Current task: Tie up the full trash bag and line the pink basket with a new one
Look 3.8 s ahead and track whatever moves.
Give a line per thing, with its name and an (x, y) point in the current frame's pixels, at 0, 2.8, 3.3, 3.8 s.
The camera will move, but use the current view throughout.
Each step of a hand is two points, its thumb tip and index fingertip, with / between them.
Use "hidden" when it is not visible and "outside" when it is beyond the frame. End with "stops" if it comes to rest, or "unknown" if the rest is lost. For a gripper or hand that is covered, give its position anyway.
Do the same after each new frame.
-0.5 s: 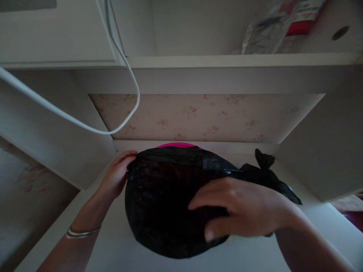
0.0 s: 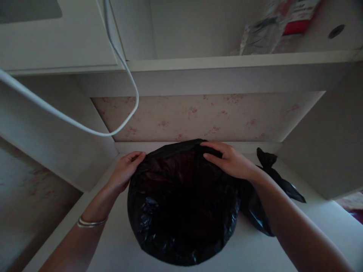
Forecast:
empty black trash bag: (183, 202) (165, 200) (167, 204) (161, 204)
left hand: (147, 152)/(148, 155) (127, 259)/(159, 236) (113, 211)/(136, 217) (151, 249)/(159, 256)

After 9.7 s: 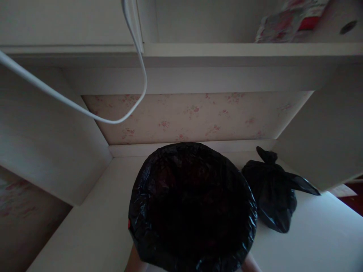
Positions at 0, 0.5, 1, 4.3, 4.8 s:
empty black trash bag: hidden (193, 209) (194, 216) (135, 168) (124, 188)

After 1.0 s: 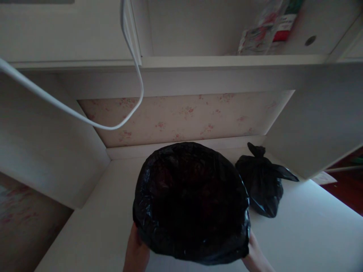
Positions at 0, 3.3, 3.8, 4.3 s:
empty black trash bag: (191, 204) (139, 166) (130, 185) (123, 201)
left hand: (150, 222)/(149, 210) (120, 143)/(118, 139) unknown

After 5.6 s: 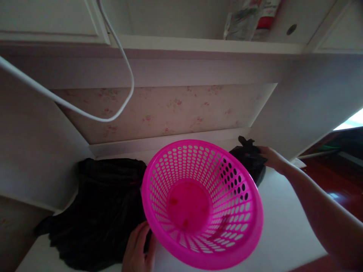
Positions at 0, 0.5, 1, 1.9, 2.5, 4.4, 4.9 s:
full black trash bag: hidden (290, 117) (260, 138) (185, 190) (196, 196) (200, 192) (199, 189)
left hand: (152, 237)/(151, 224) (158, 234)/(161, 226) (158, 233)/(161, 225) (159, 236)/(170, 225) (182, 190)/(181, 195) (123, 191)/(121, 181) (147, 205)/(160, 199)

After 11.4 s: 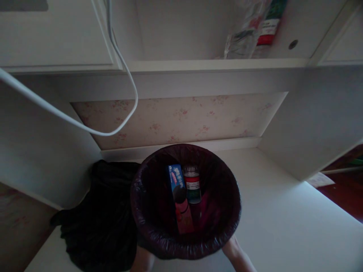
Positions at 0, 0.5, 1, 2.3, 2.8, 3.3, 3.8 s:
full black trash bag: (186, 201) (186, 201) (185, 200) (189, 206) (180, 184) (184, 185) (184, 185)

